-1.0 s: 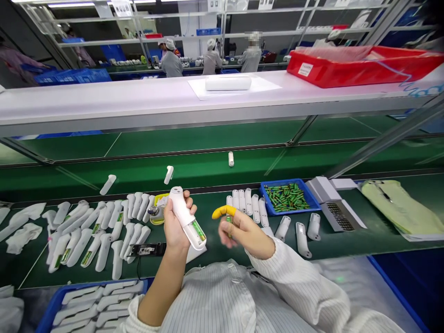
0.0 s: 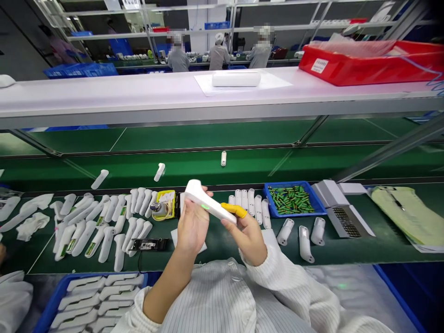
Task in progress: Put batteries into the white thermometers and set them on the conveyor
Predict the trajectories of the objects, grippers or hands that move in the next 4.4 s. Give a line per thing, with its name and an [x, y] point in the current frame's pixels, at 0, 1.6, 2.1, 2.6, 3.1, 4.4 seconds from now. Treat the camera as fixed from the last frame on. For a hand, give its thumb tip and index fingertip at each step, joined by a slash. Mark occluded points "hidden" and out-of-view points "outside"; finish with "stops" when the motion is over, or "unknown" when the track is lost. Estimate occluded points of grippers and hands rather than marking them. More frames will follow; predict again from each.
white thermometer: [210, 203] [197, 163] [149, 166] stops
white thermometer: [223, 158] [223, 158] [205, 150] [207, 169] [208, 196] [211, 217]
green battery: hidden hidden hidden [272, 199] [213, 216] [219, 230]
left hand: [193, 195]/[198, 187] [194, 175]/[191, 168] [203, 159]/[201, 159] [193, 171]/[200, 173] [200, 186]/[205, 178] [199, 196]/[205, 202]
right hand: [221, 219]/[219, 209] [278, 202]/[274, 197] [278, 198]/[278, 200] [271, 187]/[271, 190] [216, 223]/[212, 224] [229, 220]/[228, 214]

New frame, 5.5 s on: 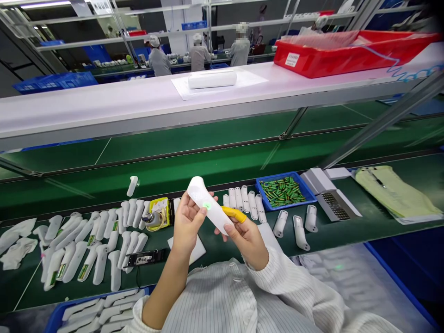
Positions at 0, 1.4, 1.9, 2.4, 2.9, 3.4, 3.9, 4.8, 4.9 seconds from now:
white thermometer: [210, 207] [215, 173] [195, 170] [146, 178] stops
white thermometer: [226, 202] [226, 202] [226, 202] [228, 202] [214, 210] [199, 217] [193, 222] [200, 218] [199, 218]
green battery: hidden hidden hidden hidden [276, 197] [218, 222] [204, 233] hidden hidden
green battery: hidden hidden hidden hidden hidden [232, 224] [219, 239] [211, 224] [209, 223]
left hand: [209, 206]/[199, 187] [214, 175]/[215, 171] [198, 177]/[193, 171] [228, 216]/[231, 210] [211, 213]/[205, 208] [181, 193]/[194, 185] [174, 197]/[188, 193] [187, 200]/[191, 195] [184, 199]/[189, 196]
right hand: [225, 222]/[218, 210] [278, 197]/[279, 200] [267, 200]/[269, 197] [268, 195]/[272, 196] [274, 188]/[274, 191] [221, 227]/[220, 225] [205, 242]/[206, 231] [205, 225]/[210, 221] [206, 228]/[208, 222]

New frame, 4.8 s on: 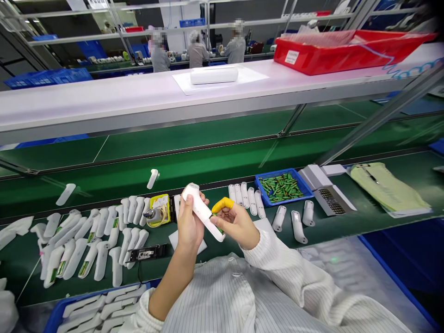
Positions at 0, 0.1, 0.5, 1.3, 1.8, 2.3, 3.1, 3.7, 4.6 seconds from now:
white thermometer: [203, 212] [202, 211] [209, 193] [222, 178] [197, 167] [154, 171] stops
white thermometer: [232, 192] [232, 192] [232, 192] [232, 192] [232, 192] [232, 196] [206, 200] [204, 206] [212, 197]
green battery: hidden hidden hidden hidden hidden [272, 193] [233, 193] [215, 216] hidden
green battery: hidden hidden hidden hidden hidden hidden [238, 197] [226, 217] hidden
left hand: [192, 192]/[195, 188] [188, 192]/[192, 190] [196, 192]/[202, 180] [211, 181]/[221, 183] [198, 177]/[192, 172] [237, 209]/[238, 203] [195, 177]/[203, 177] [196, 182]/[206, 184] [199, 189]/[205, 179]
right hand: [209, 217]/[214, 214] [210, 219]/[211, 214] [221, 211]/[220, 202] [233, 195]/[230, 198] [267, 195]/[269, 191] [271, 188]/[273, 190] [241, 190]/[239, 193] [213, 225]/[220, 216] [224, 210]/[223, 201]

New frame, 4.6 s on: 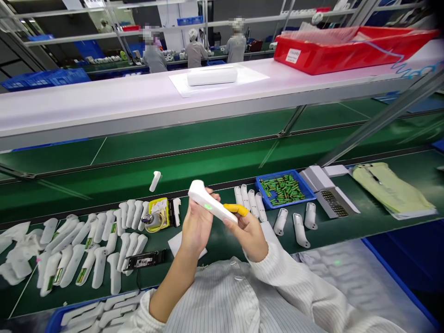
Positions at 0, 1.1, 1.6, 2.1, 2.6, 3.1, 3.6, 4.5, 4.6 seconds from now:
white thermometer: [212, 203] [204, 193] [181, 180] stops
white thermometer: [238, 195] [238, 195] [238, 195] [231, 201] [212, 200] [205, 210] [206, 215] [205, 210] [205, 210]
green battery: hidden hidden hidden hidden [229, 205] [218, 223] [221, 232] [222, 222] [222, 222]
green battery: hidden hidden hidden hidden [241, 211] [231, 215] [221, 219] [236, 221] [234, 222]
left hand: [196, 199]/[203, 187] [209, 180]/[209, 182] [214, 184]/[212, 177] [227, 205]/[225, 201] [199, 178]/[209, 174] [192, 185]/[203, 185] [199, 196]/[202, 194] [193, 191]/[197, 188] [194, 191]/[198, 188]
right hand: [224, 219]/[223, 209] [266, 191]/[268, 191] unknown

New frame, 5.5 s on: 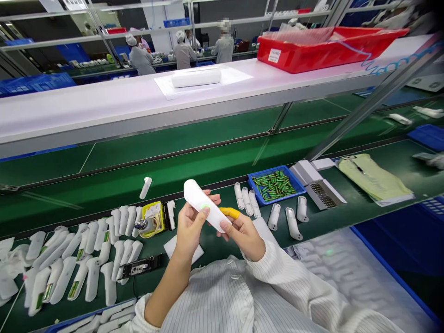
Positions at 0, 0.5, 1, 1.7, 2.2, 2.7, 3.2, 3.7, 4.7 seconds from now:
white thermometer: [207, 206] [213, 204] [190, 181] [171, 179] stops
white thermometer: [239, 195] [239, 195] [239, 195] [237, 192] [222, 200] [202, 207] [199, 212] [200, 215] [199, 209]
green battery: hidden hidden hidden hidden [265, 191] [242, 214] [224, 219] [212, 236] [210, 224]
green battery: hidden hidden hidden hidden [272, 184] [254, 207] [245, 229] [230, 241] [229, 219]
left hand: [207, 205]/[208, 192] [205, 189]/[217, 188] [197, 182]/[194, 178] [239, 203]/[241, 199] [222, 197]/[217, 191] [203, 194]/[209, 195] [195, 199]/[204, 201] [198, 207]/[208, 213] [197, 200]/[199, 193]
right hand: [220, 221]/[213, 215] [231, 207]/[216, 210] [263, 185]/[264, 182] unknown

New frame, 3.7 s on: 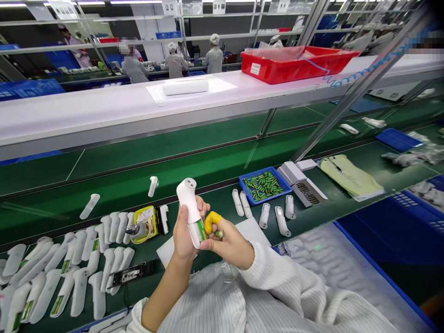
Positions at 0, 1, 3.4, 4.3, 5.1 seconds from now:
white thermometer: [191, 213] [191, 209] [166, 184] stops
white thermometer: [237, 202] [237, 202] [237, 202] [210, 196] [192, 209]
green battery: [202, 229] [200, 219] hidden hidden hidden
green battery: [219, 234] [217, 214] hidden hidden hidden
green battery: hidden hidden hidden [236, 186] [203, 224]
green battery: hidden hidden hidden [235, 192] [214, 212]
left hand: [188, 202]/[198, 209] [187, 198]/[190, 192] [225, 194]/[228, 191] [206, 187]/[210, 187] [183, 192]/[196, 199]
right hand: [197, 243]/[204, 233] [217, 205]/[214, 205] unknown

